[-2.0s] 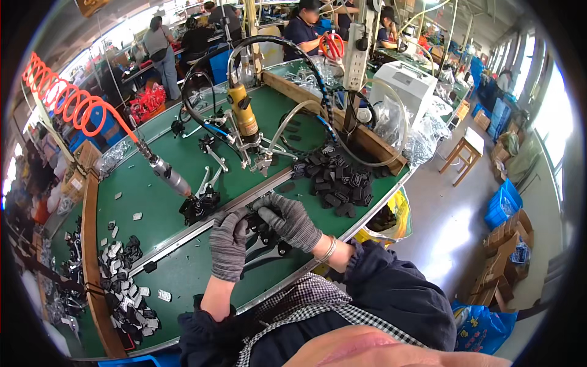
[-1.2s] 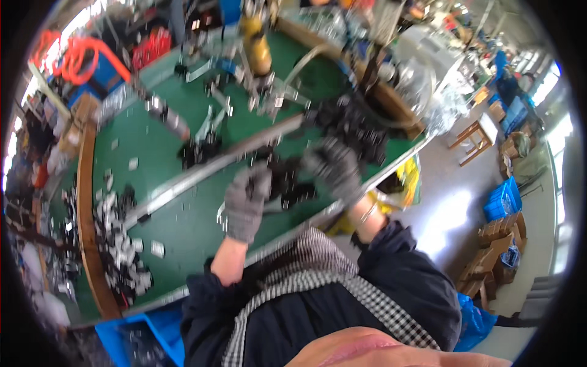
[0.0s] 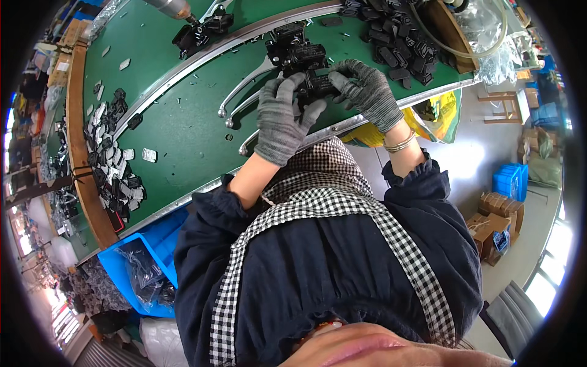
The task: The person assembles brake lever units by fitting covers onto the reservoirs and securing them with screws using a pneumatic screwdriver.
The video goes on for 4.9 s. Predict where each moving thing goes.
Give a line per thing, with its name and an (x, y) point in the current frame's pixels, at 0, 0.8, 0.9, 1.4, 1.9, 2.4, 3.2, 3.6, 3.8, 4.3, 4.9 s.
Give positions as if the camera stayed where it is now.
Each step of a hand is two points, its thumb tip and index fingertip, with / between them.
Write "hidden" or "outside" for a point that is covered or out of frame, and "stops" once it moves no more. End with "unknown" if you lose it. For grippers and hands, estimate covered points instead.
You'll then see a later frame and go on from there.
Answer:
brake lever with black reservoir: (307, 93) (310, 88) (309, 88) (307, 87) (315, 87) (318, 95) (328, 86) (323, 90) (322, 90) (327, 92) (315, 92)
left hand: (322, 104)/(301, 78) (330, 96)/(320, 73) (330, 97)/(322, 73) (327, 96)/(318, 72) (326, 96)/(315, 73) (323, 96)/(310, 81) (313, 77)/(305, 65) (314, 90)/(307, 71) (318, 92)/(308, 73) (330, 94)/(320, 72) (331, 96)/(320, 74)
right hand: (331, 76)/(331, 73) outside outside outside (331, 80)/(326, 70) (328, 93)/(326, 80) (330, 68)/(329, 62) (326, 78)/(330, 72) (326, 79)/(330, 71) (326, 81)/(325, 75) outside

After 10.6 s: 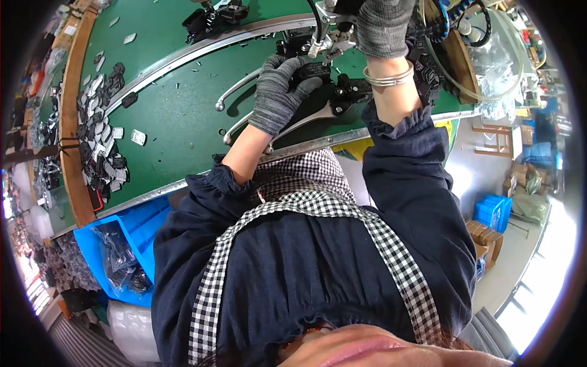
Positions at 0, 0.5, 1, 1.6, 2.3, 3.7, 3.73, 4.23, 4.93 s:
left hand: (316, 81)/(303, 61) (318, 86)/(308, 65) (319, 84)/(311, 64) (319, 86)/(309, 61) (307, 55)/(300, 36) (312, 57)/(301, 38) (312, 58)/(302, 39) (312, 55)/(302, 36) (308, 56)/(297, 40)

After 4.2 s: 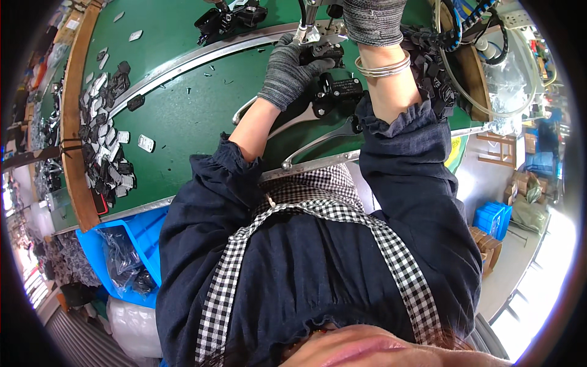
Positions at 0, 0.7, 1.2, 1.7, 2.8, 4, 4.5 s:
brake lever with black reservoir: (313, 57) (313, 58) (313, 56) (271, 73) (266, 76) (264, 77) (271, 72)
yellow screw-feeding pneumatic screwdriver: (324, 9) (337, 5) (395, 4) outside stops
silver pneumatic screwdriver: outside outside outside outside (250, 21) (267, 12) (272, 18)
left hand: (332, 66)/(322, 44) (327, 65)/(315, 47) (327, 66)/(317, 47) (286, 77)/(288, 62) (288, 80)/(273, 65) (284, 80)/(269, 64) (287, 76)/(270, 59)
right hand: outside outside outside outside (219, 10)/outside (215, 18)/outside (243, 20)/(243, 23)

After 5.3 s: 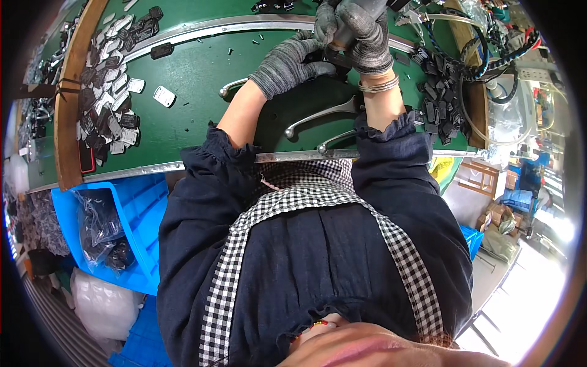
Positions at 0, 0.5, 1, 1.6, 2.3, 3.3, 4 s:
brake lever with black reservoir: (349, 135) (349, 135) (349, 135) (383, 115) (343, 102) (61, 49) hidden
brake lever with black reservoir: (356, 104) (356, 104) (356, 104) (356, 104) (332, 86) (62, 35) hidden
brake lever with black reservoir: (323, 60) (324, 58) (318, 55) (308, 63) (316, 63) (52, 51) hidden
silver pneumatic screwdriver: (356, 18) (344, 17) (349, 2) outside outside stops
brake lever with black reservoir: (268, 6) (268, 6) (268, 6) (268, 6) (268, 6) (268, 6) outside
left hand: (328, 69)/(324, 45) (330, 71)/(324, 49) (327, 66)/(320, 44) (288, 92)/(284, 80) (311, 132)/(306, 123) (63, 46)/(57, 55) outside
right hand: (345, 15)/(331, 4) (334, 6)/(323, 5) outside (377, 119)/(389, 97) (348, 74)/(355, 69) (337, 124)/(341, 115) (334, 55)/(349, 34)

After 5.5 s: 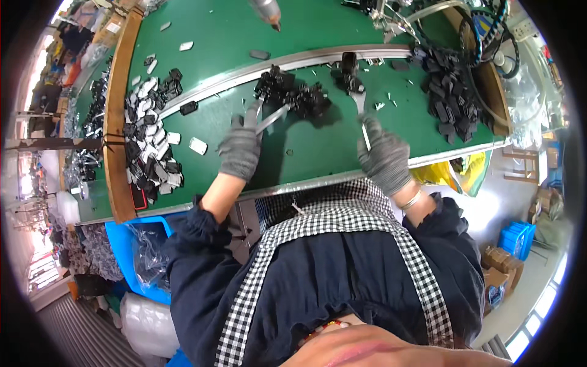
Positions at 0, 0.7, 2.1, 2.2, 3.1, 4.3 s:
brake lever with black reservoir: (271, 90) (298, 94) stops
brake lever with black reservoir: (305, 101) (335, 108) (322, 117) stops
brake lever with black reservoir: (352, 84) (354, 110) (366, 133) stops
black rubber reservoir gasket: (260, 55) (260, 55) (261, 55) (263, 55) (285, 116) (310, 105)
black rubber reservoir gasket: (189, 108) (189, 108) (189, 108) (189, 108) (189, 108) (246, 105)
left hand: (259, 128)/(253, 107) (293, 125)/(293, 116) (244, 62)/(248, 44) (246, 68)/(253, 53) (267, 108)/(267, 98) (238, 110)/(239, 98)
right hand: (362, 140)/(366, 117) (353, 109)/(352, 87) (393, 113)/(404, 93) (384, 107)/(395, 86) (300, 103)/(300, 95) (321, 98)/(320, 86)

